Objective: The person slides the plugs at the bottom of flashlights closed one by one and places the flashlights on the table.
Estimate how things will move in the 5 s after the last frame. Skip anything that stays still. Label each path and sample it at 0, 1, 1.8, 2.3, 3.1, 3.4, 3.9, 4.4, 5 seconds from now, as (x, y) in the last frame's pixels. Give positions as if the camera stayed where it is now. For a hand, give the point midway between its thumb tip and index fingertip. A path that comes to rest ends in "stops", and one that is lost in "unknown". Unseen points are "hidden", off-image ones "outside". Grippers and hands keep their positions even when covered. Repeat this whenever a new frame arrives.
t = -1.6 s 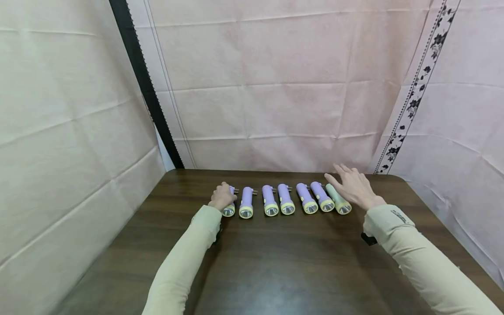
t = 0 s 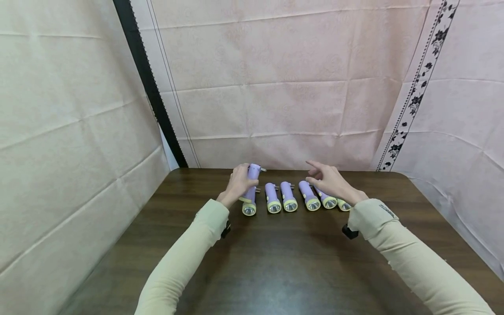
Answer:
purple flashlight with yellow rim: (251, 183) (268, 184) (272, 182) (273, 184) (261, 203) (257, 220) (259, 228) stops
purple flashlight with yellow rim: (250, 205) (250, 205) (250, 205) (250, 205) (250, 205) (250, 205) (250, 205) (250, 205) (257, 195)
left hand: (251, 174) (270, 176) (274, 176) (277, 176) (266, 190) (264, 203) (267, 212) (265, 199) (250, 191)
right hand: (305, 169) (288, 177) (285, 178) (285, 177) (287, 178) (290, 179) (293, 180) (297, 180) (302, 181)

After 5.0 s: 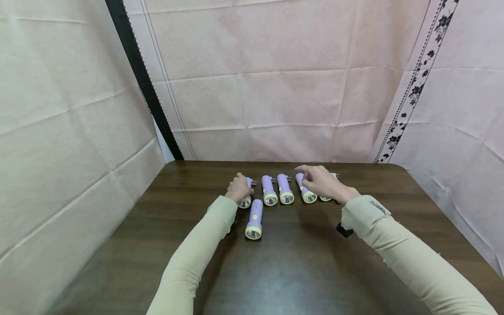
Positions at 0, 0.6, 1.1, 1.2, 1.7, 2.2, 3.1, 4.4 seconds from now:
purple flashlight with yellow rim: (247, 192) (234, 179) (237, 179) (239, 179) (248, 179) (254, 181) (261, 182) (264, 182)
left hand: (246, 185) (236, 174) (240, 173) (242, 173) (251, 172) (257, 173) (266, 173) (273, 175)
right hand: (298, 175) (306, 167) (303, 168) (302, 168) (300, 170) (298, 171) (289, 172) (285, 174)

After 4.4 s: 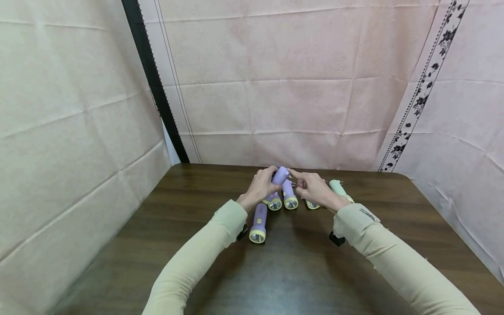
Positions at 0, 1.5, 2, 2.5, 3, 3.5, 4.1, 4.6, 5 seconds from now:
purple flashlight with yellow rim: (276, 183) (247, 215) (247, 221) (250, 223) stops
purple flashlight with yellow rim: (274, 200) (274, 200) (274, 200) (274, 200) (274, 200) (276, 195) (276, 181) (275, 182) (278, 185)
left hand: (279, 179) (250, 198) (251, 204) (249, 201) (265, 187) (274, 185) (275, 176) (275, 177) (279, 180)
right hand: (291, 178) (298, 183) (302, 186) (304, 187) (307, 185) (308, 186) (310, 176) (307, 176) (301, 177)

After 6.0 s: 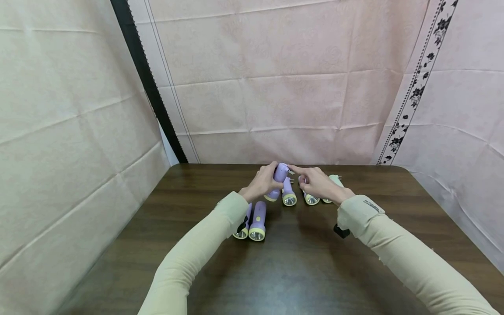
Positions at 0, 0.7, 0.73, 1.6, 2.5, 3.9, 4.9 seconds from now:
purple flashlight with yellow rim: (277, 182) (279, 182) (279, 182) (280, 183) (277, 216) (277, 222) (277, 222)
purple flashlight with yellow rim: (288, 192) (288, 192) (288, 192) (288, 192) (288, 192) (290, 192) (284, 175)
left hand: (280, 178) (281, 178) (282, 178) (283, 179) (283, 200) (290, 184) (285, 172)
right hand: (293, 173) (293, 173) (293, 173) (292, 173) (295, 174) (309, 178) (308, 169)

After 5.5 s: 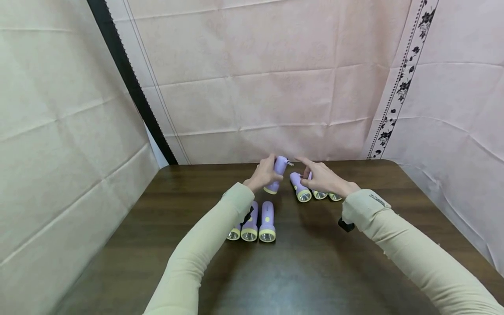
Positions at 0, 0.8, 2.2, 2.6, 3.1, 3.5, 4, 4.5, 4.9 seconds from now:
purple flashlight with yellow rim: (276, 174) (279, 174) (283, 188) (284, 210) (285, 222) stops
left hand: (278, 170) (281, 170) (287, 176) (289, 195) (291, 208) (293, 212) (299, 188) (297, 176) (298, 179)
right hand: (296, 170) (294, 170) (298, 163) (300, 165) (302, 166) (304, 165) (311, 166) (312, 169) (314, 172)

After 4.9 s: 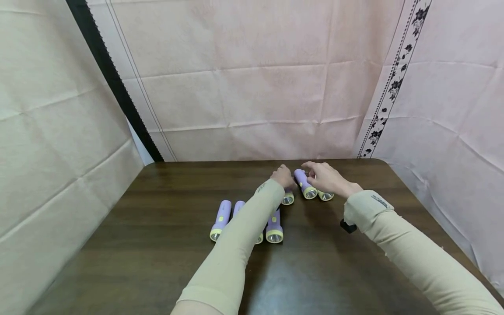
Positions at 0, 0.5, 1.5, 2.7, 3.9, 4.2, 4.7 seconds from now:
purple flashlight with yellow rim: (287, 191) (282, 173) (277, 171) (283, 176) (292, 223) stops
left hand: (287, 179) (284, 169) (277, 170) (285, 171) (298, 215) (303, 197) (304, 176)
right hand: (304, 172) (305, 167) (294, 170) (296, 165) (305, 166) (311, 167) (320, 170)

